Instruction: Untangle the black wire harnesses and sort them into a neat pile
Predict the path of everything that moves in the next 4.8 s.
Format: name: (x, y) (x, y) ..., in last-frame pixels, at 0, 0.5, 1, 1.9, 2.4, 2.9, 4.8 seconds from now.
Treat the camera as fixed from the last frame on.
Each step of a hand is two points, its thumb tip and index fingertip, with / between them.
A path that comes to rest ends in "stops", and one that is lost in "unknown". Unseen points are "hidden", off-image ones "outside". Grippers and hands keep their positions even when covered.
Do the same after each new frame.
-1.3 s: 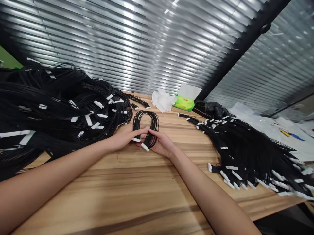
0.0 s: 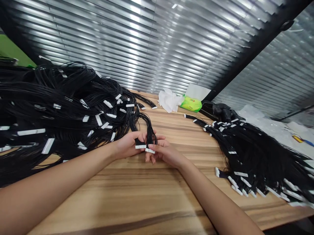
looped black wire harness with white connectors: (144, 132) (145, 132) (151, 130) (157, 125) (169, 118) (170, 116) (166, 118)
left hand: (143, 142)/(159, 135) (143, 143)/(159, 143) (151, 142)/(165, 139) (165, 124)/(170, 134) (167, 129)/(163, 132) (148, 114)/(149, 116) (158, 127)/(159, 122)
right hand: (149, 144)/(145, 152) (149, 142)/(147, 149) (158, 140)/(156, 147) (162, 138)/(157, 143) (174, 131)/(170, 136) (176, 129)/(173, 135) (175, 135)/(171, 142)

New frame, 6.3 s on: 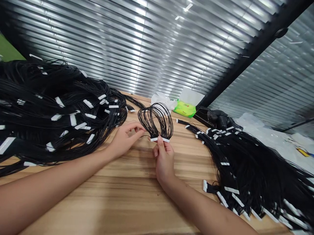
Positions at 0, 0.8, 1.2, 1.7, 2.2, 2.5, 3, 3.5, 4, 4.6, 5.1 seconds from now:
looped black wire harness with white connectors: (156, 121) (154, 121) (157, 121) (144, 124) (144, 124) (148, 123) (151, 123) (151, 123) (152, 124) (155, 123) (154, 123)
left hand: (145, 130)/(145, 132) (146, 133)/(146, 133) (131, 116)/(126, 128) (138, 120)/(139, 116) (143, 124)/(146, 118) (139, 123)/(142, 122) (133, 121)/(139, 117) (137, 120)/(140, 120) (137, 123)/(138, 121) (145, 131)/(143, 133) (146, 132)/(143, 136)
right hand: (161, 136)/(155, 141) (158, 136)/(154, 143) (162, 135)/(158, 141) (154, 141)/(149, 148) (153, 143)/(148, 149) (156, 139)/(154, 145) (158, 139)/(154, 147) (157, 138)/(154, 147) (158, 138)/(154, 146) stops

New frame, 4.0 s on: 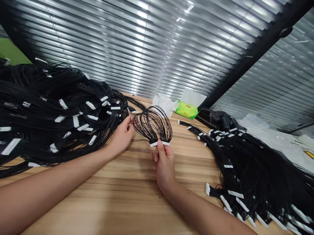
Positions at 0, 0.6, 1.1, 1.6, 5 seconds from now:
looped black wire harness with white connectors: (154, 125) (157, 124) (156, 124) (156, 125) (142, 131)
left hand: (138, 124)/(140, 122) (146, 132)/(145, 135) (148, 133)/(145, 137) (150, 137)/(149, 137) (148, 140)/(151, 137)
right hand: (160, 139)/(156, 147) (161, 138)/(156, 145) (161, 138)/(156, 146) (161, 138)/(157, 146) (153, 144)/(151, 155)

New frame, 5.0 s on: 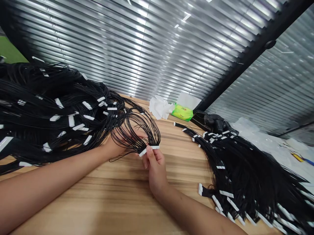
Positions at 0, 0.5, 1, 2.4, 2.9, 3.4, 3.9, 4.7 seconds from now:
looped black wire harness with white connectors: (137, 132) (137, 133) (145, 128) (151, 126) (151, 127) (150, 128) (146, 124) (146, 127)
left hand: (143, 141)/(146, 138) (144, 138)/(143, 140) (141, 131)/(145, 129) (143, 139)/(144, 139) (145, 139)/(144, 139) (144, 140)/(142, 139) (142, 139)/(141, 137) (143, 140)/(144, 140)
right hand: (148, 145)/(146, 155) (148, 145)/(146, 156) (154, 142)/(151, 151) (157, 139)/(153, 147) (156, 138)/(153, 146) (155, 139)/(151, 146) (153, 135)/(152, 143) (153, 136)/(152, 145)

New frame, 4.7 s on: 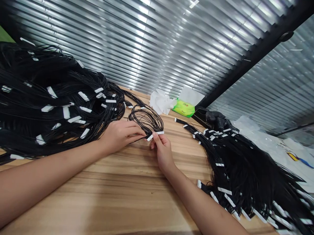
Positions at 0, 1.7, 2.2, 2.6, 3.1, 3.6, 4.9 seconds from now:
looped black wire harness with white connectors: (147, 122) (152, 121) (139, 125) (133, 130) (138, 126) (157, 119) (152, 118)
left hand: (143, 135)/(143, 135) (132, 125)/(140, 129) unknown
right hand: (154, 131)/(152, 141) (159, 140)/(160, 150) (152, 137)/(148, 143) (146, 140)/(140, 147) (151, 137)/(148, 147) (163, 131)/(159, 140) (161, 128)/(159, 137)

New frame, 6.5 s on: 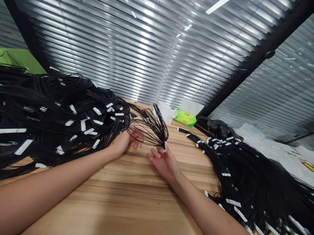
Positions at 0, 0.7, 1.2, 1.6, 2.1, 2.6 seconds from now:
looped black wire harness with white connectors: (151, 129) (157, 127) (157, 128) (157, 128) (158, 129) (152, 128)
left hand: (139, 127)/(143, 134) (151, 139)/(147, 145) (152, 144)/(150, 142) (151, 143)/(149, 143) (149, 142)/(149, 141) (150, 146)/(149, 150)

